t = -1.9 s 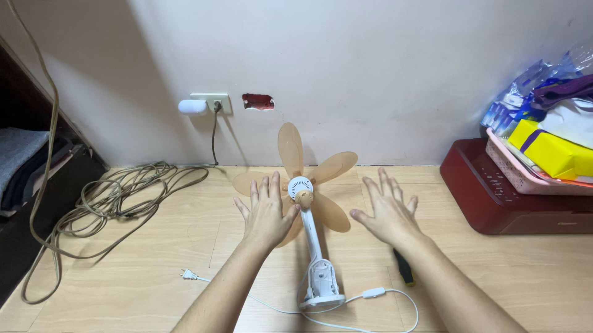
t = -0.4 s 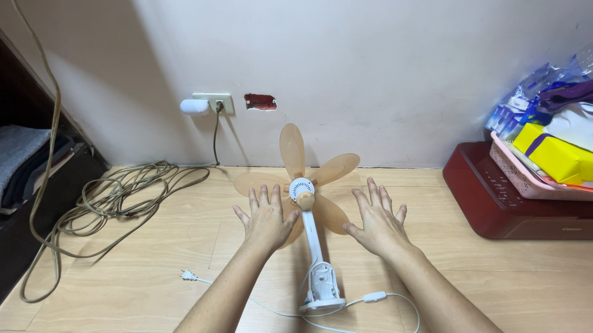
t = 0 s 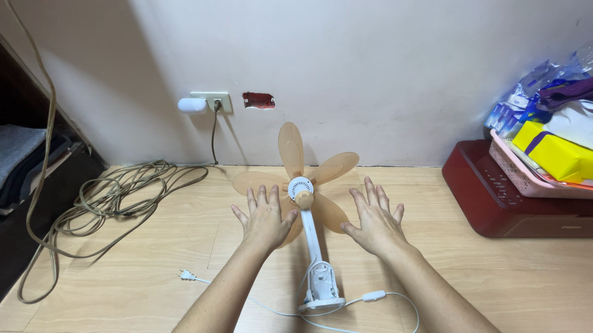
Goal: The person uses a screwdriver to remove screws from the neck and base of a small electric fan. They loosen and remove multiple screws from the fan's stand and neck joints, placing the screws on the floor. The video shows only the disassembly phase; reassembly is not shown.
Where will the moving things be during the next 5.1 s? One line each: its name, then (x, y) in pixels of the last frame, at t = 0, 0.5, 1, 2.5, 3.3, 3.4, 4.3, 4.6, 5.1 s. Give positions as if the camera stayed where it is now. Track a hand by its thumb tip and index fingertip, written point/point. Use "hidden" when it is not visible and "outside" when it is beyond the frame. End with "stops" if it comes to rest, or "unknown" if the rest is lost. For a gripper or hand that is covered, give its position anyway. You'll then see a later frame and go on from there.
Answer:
small white clip fan with tan blades: (306, 216) (306, 216) (307, 214) (332, 150) (341, 174) (347, 174) (359, 195) (350, 205) (344, 210)
black and yellow screwdriver: (398, 251) (398, 251) (398, 251) (398, 251) (398, 251) (398, 251) (398, 251) (396, 253) (386, 252)
left hand: (297, 212)/(272, 187) (297, 204)/(287, 202) (300, 225)/(298, 228) (329, 192)/(347, 190) (337, 174)/(345, 177) (331, 175)/(347, 179) (347, 191)/(373, 197) (338, 201)/(363, 202) (333, 205)/(354, 199)
right hand: (342, 227)/(353, 189) (309, 295)/(318, 248) (346, 311)/(319, 263) (378, 276)/(362, 219) (356, 278)/(336, 248) (369, 296)/(343, 257) (387, 236)/(386, 242) (397, 282)/(405, 264) (398, 277)/(397, 273)

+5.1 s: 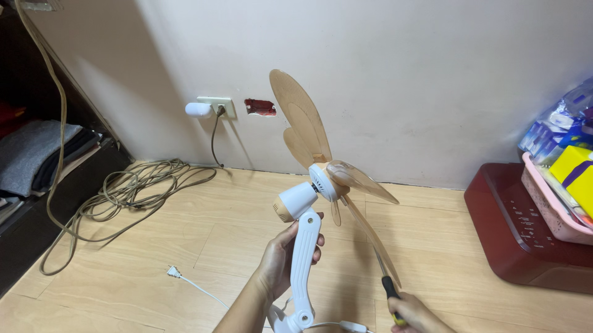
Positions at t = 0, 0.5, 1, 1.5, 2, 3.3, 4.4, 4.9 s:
small white clip fan with tan blades: (309, 227) (292, 204) (263, 203) (256, 202) (246, 198) (270, 208) (252, 200) (247, 198)
black and yellow screwdriver: (386, 277) (418, 231) (331, 240) (314, 232) (265, 207) (224, 197) (206, 195) (205, 201)
left hand: (297, 220)/(324, 217) (278, 198)/(295, 204) (253, 197)/(271, 206) (245, 195)/(262, 196) (234, 194)/(250, 193) (262, 200)/(276, 205) (246, 192)/(259, 199) (254, 210)/(256, 204)
right hand: (393, 308)/(396, 303) (444, 253)/(437, 259) (364, 255)/(371, 258) (350, 247)/(362, 232) (316, 222)/(324, 195) (293, 202)/(285, 200) (265, 207)/(283, 210) (270, 216)/(283, 222)

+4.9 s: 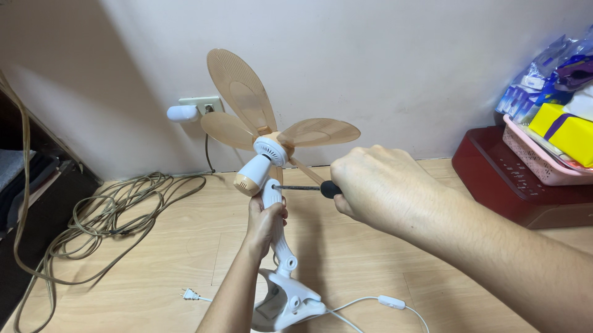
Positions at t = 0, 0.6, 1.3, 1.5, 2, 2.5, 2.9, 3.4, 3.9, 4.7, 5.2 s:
small white clip fan with tan blades: (272, 195) (272, 195) (277, 192) (275, 192) (271, 194) (276, 198) (277, 202) (282, 209) (281, 208) (278, 208) (277, 205)
black and yellow screwdriver: (322, 189) (323, 192) (329, 180) (325, 182) (323, 183) (319, 188) (328, 195) (327, 198) (329, 197) (314, 198) (310, 199)
left hand: (282, 205)/(282, 200) (282, 206)/(280, 199) (286, 202)/(281, 194) (286, 203)/(282, 194) (281, 206)/(276, 185) (285, 212)/(279, 186) (266, 190)/(284, 196) (271, 199)/(290, 206) (271, 198)/(290, 206) (267, 199)/(286, 206) (267, 196)/(288, 199)
right hand: (347, 200)/(362, 204) (356, 202)/(354, 204) (340, 181)/(367, 187) (356, 190)/(357, 192) (348, 185)/(355, 188) (350, 182)/(344, 175) (349, 199)/(356, 202) (355, 197)/(360, 196) (357, 205)/(354, 185) (348, 202)/(340, 194) (347, 206)/(348, 205)

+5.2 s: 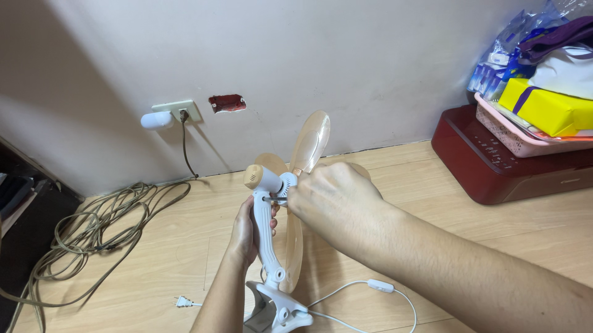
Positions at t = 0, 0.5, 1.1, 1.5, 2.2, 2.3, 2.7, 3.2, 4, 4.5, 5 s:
small white clip fan with tan blades: (262, 205) (263, 204) (262, 202) (261, 201) (258, 198) (259, 200) (264, 200) (264, 200) (268, 200) (257, 200) (243, 200)
black and yellow screwdriver: (289, 198) (318, 185) (327, 188) (334, 188) (333, 193) (330, 195) (335, 194) (335, 200) (342, 194) (325, 200) (304, 176)
left hand: (252, 197)/(273, 198) (252, 195)/(271, 197) (250, 194)/(272, 194) (249, 193)/(269, 197) (245, 190)/(267, 193) (246, 190)/(269, 193) (252, 187)/(272, 191) (250, 189)/(272, 191) (255, 188)/(277, 192) (259, 188)/(265, 191) (245, 187)/(250, 189)
right hand: (326, 201)/(328, 200) (328, 197)/(319, 178) (332, 203)/(317, 177) (336, 195)/(335, 190) (336, 199)/(334, 195) (339, 202)/(336, 198) (339, 209)/(334, 199) (335, 213)/(327, 203) (325, 208)/(311, 186) (331, 206)/(325, 189) (336, 142)/(343, 156)

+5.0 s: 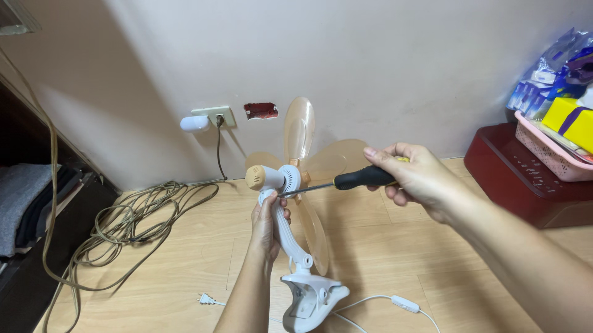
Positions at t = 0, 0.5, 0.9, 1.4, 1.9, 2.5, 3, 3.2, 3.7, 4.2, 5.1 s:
small white clip fan with tan blades: (271, 203) (268, 208) (270, 208) (272, 208) (273, 208) (274, 207) (276, 206) (277, 207) (278, 208) (276, 209) (281, 216)
black and yellow screwdriver: (335, 183) (314, 175) (313, 176) (311, 175) (311, 177) (317, 176) (319, 176) (322, 183) (320, 185) (319, 191) (358, 194)
left hand: (274, 191)/(279, 193) (250, 198)/(276, 201) (251, 198)/(276, 201) (253, 198)/(279, 200) (255, 198)/(280, 200) (256, 196)/(281, 197) (260, 197)/(284, 194) (261, 198)/(283, 195) (261, 197)/(284, 195) (259, 198)/(283, 196) (272, 205)/(288, 204)
right hand: (369, 151)/(375, 166) (345, 140)/(367, 135) (331, 137)/(346, 136) (329, 143)/(334, 132) (337, 158)/(334, 132) (320, 160)/(346, 134) (328, 169)/(352, 140) (351, 161)/(373, 162) (347, 172)/(365, 167) (339, 179)/(358, 164) (400, 162)/(410, 177)

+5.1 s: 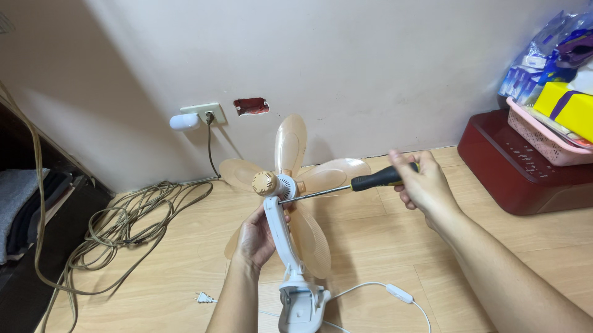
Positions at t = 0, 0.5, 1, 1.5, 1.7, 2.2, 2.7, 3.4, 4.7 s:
right hand: (391, 151)/(402, 167) (402, 166)/(406, 155) (398, 165)/(402, 164) (392, 165)/(398, 170) (394, 178)/(396, 161) (394, 172)/(399, 153) (391, 168)/(395, 157) (401, 167)/(400, 176) (396, 175)/(402, 164)

